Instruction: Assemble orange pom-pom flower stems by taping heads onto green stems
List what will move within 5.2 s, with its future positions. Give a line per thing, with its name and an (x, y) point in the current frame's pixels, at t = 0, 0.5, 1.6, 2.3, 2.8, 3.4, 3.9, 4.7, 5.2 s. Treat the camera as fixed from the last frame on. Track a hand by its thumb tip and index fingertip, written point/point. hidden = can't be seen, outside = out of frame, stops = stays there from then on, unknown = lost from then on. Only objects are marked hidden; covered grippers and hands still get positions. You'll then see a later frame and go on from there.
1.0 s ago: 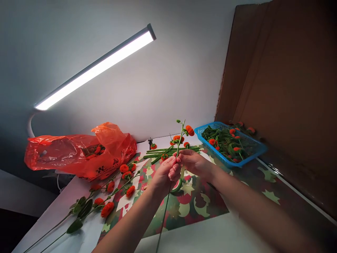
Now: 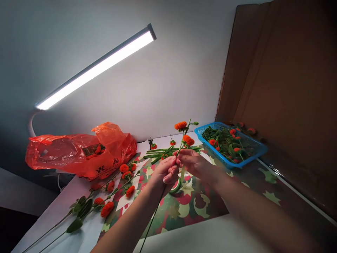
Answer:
left hand: (177, 156)/(178, 164) (177, 156)/(177, 162) (175, 159)/(175, 165) (176, 157)/(175, 161) (175, 155)/(172, 163) (177, 156)/(178, 162) (178, 161)/(179, 163) (182, 161)/(181, 166) (182, 161)/(181, 165)

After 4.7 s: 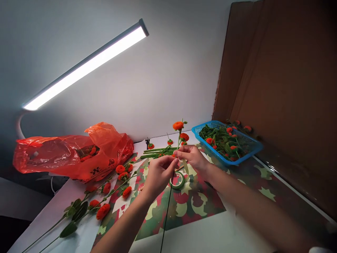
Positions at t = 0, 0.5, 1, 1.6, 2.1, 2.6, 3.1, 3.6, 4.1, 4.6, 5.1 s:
left hand: (179, 160)/(178, 166) (179, 160)/(178, 164) (172, 159)/(174, 164) (178, 159)/(176, 160) (171, 160)/(172, 165) (171, 157)/(170, 163) (173, 156)/(170, 162) (172, 157)/(170, 163) (175, 157)/(173, 160) (178, 160)/(179, 162) (178, 167)/(180, 173)
right hand: (174, 152)/(178, 156) (173, 153)/(175, 156) (175, 155)/(174, 161) (174, 152)/(175, 157) (173, 156)/(173, 160) (173, 153)/(172, 162) (173, 157)/(172, 156) (171, 155)/(171, 155) (173, 152)/(175, 154) (174, 150)/(176, 155) (174, 155)/(173, 160)

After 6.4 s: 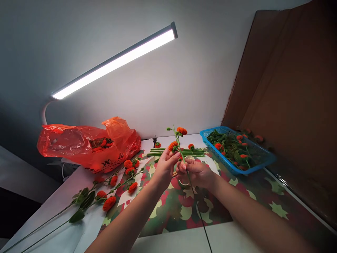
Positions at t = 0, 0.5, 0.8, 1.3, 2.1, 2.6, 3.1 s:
orange pom-pom flower stem: (184, 163) (184, 165) (183, 167) (182, 167) (183, 160) (175, 141) (170, 143)
green floral tape roll: (184, 183) (184, 183) (184, 183) (184, 183) (184, 183) (182, 175) (176, 181)
left hand: (180, 153)/(177, 145) (175, 155)/(167, 141) (171, 157)/(176, 154) (175, 155)/(177, 158) (179, 151)/(177, 154) (174, 149)/(174, 153) (168, 149)/(170, 154)
right hand: (185, 164)/(186, 169) (185, 170)/(187, 175) (186, 172)/(187, 177) (184, 171)/(184, 177) (182, 153)/(180, 157) (177, 130)/(177, 133) (175, 131)/(176, 132)

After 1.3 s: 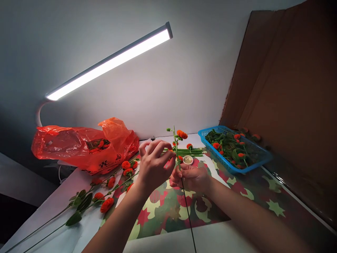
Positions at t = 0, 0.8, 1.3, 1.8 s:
orange pom-pom flower stem: (180, 167) (181, 160) (172, 141) (167, 144)
green floral tape roll: (184, 180) (184, 180) (181, 173) (176, 178)
left hand: (172, 155)/(174, 158) (176, 151)/(175, 154) (171, 149)/(172, 153) (165, 149)/(167, 154)
right hand: (181, 171)/(182, 177) (180, 153)/(178, 157) (174, 130)/(174, 133) (172, 131)/(173, 132)

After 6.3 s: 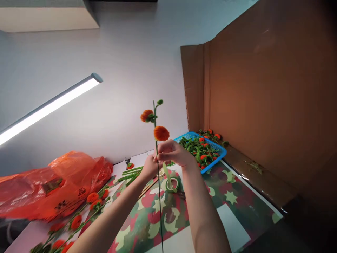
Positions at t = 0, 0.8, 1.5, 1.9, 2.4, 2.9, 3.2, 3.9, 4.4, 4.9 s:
orange pom-pom flower stem: (157, 160) (128, 171) (108, 180) (109, 179) (108, 181) (109, 179) (109, 179) (111, 177) (108, 180) (114, 176)
small green leaf sprig: hidden (121, 170) (108, 166) (109, 165) (107, 166) (106, 164) (107, 162) (113, 163) (118, 167) (121, 159)
left hand: (165, 167)/(159, 168) (120, 176)/(124, 174) (108, 173)/(112, 170) (112, 175)/(113, 169) (109, 174)/(112, 169) (112, 176)/(113, 169) (110, 174)/(113, 167) (113, 173)/(115, 168) (109, 178)/(101, 178) (115, 173)/(120, 170)
right hand: (155, 161)/(157, 160) (124, 167)/(132, 170) (103, 174)/(110, 174) (106, 170)/(110, 170) (103, 173)/(108, 172) (109, 168)/(109, 169) (107, 169)/(107, 169) (109, 173)/(109, 169) (110, 177)/(113, 176) (112, 168)/(118, 167)

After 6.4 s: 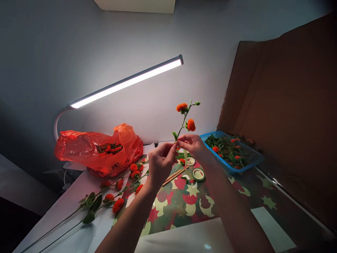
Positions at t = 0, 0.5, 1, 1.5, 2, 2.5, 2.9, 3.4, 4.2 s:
orange pom-pom flower stem: (173, 150) (175, 151) (173, 149) (176, 151) (179, 152) (179, 152) (180, 154) (181, 157) (185, 158)
small green leaf sprig: (175, 136) (177, 139) (179, 134) (180, 136) (180, 135) (183, 136) (183, 134) (180, 136) (186, 138)
left hand: (178, 147)/(179, 148) (176, 146)/(177, 152) (177, 145)/(177, 148) (180, 148)/(181, 151) (179, 150)/(181, 155) (181, 150)/(183, 153) (182, 150)/(184, 153) (183, 151)/(182, 154) (185, 178)/(185, 180)
right hand: (175, 143)/(176, 145) (177, 144)/(176, 147) (176, 141)/(176, 141) (177, 143)/(177, 144) (183, 142)/(179, 147) (181, 142)/(182, 145) (180, 143)/(178, 146) (179, 144)/(179, 147) (184, 146)/(185, 150)

